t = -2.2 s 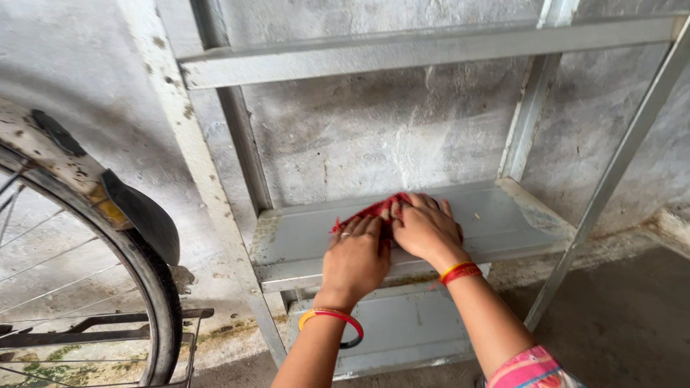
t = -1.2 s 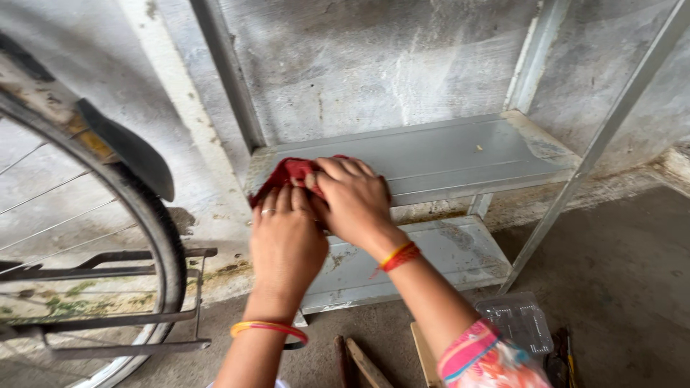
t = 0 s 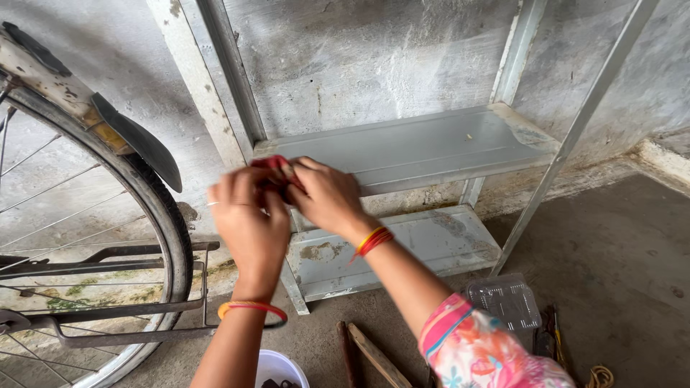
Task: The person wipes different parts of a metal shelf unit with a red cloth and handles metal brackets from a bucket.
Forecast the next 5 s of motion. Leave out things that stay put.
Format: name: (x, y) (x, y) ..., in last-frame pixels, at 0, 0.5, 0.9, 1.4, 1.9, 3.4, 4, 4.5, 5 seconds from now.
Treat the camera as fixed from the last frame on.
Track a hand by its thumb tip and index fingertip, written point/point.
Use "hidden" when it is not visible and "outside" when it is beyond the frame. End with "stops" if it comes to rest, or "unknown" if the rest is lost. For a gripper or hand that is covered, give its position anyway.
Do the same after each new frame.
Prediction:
red cloth: (273, 172) (220, 132) (218, 126) (220, 188) (270, 211) (324, 275) (320, 247) (334, 238) (331, 239)
left hand: (267, 190)/(266, 172) (207, 163)/(202, 136) (182, 167)/(207, 144) (171, 169)/(212, 151) (191, 189)/(227, 177) (280, 254)/(294, 259) (283, 255)/(300, 254) (284, 255)/(310, 259) (287, 257)/(310, 256)
right hand: (289, 183)/(289, 181) (218, 169)/(215, 123) (220, 163)/(205, 124) (243, 202)/(221, 168) (270, 249)/(239, 227) (321, 289)/(310, 281) (316, 264)/(309, 249) (325, 249)/(324, 229) (325, 250)/(321, 231)

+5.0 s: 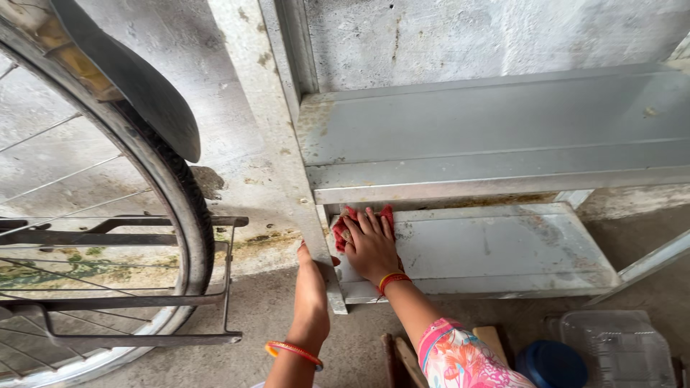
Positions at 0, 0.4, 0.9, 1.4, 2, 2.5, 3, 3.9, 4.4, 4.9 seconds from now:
red cloth: (361, 226) (429, 225) (438, 241) (458, 226) (444, 226) (534, 232) (418, 251) (324, 317) (190, 361) outside
left hand: (300, 247)/(331, 248) (322, 240)/(281, 234) (409, 270)/(386, 246) (436, 264)/(425, 232) (431, 266)/(411, 235) (426, 258)/(406, 237) (403, 261)/(387, 249) (324, 312)/(318, 281) (206, 329)/(203, 274) outside/(119, 365)
right hand: (352, 239)/(349, 214) (415, 233)/(425, 206) (426, 262)/(426, 231) (444, 245)/(444, 211) (435, 245)/(433, 216) (507, 236)/(528, 216) (397, 273)/(407, 250) (328, 278)/(325, 271) (189, 347)/(186, 293) outside/(127, 373)

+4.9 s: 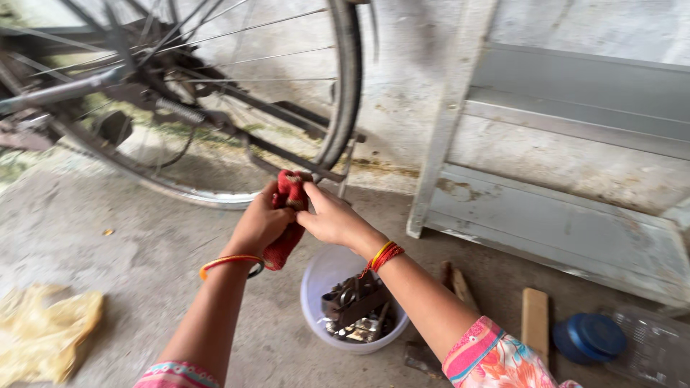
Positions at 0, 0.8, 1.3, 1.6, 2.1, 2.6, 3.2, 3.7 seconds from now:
red cloth: (286, 216) (275, 276) stops
left hand: (294, 211)/(294, 186) (264, 254)/(252, 224) (294, 236)/(289, 205) (325, 221)/(323, 193) (395, 216)/(395, 185) (479, 237)/(481, 209) (558, 295)/(563, 266) (585, 335)/(587, 306)
right hand: (303, 217)/(302, 189) (282, 258)/(274, 225) (309, 239)/(298, 205) (340, 226)/(333, 190) (414, 225)/(408, 186) (494, 246)/(493, 209) (589, 314)/(579, 268) (596, 355)/(601, 308)

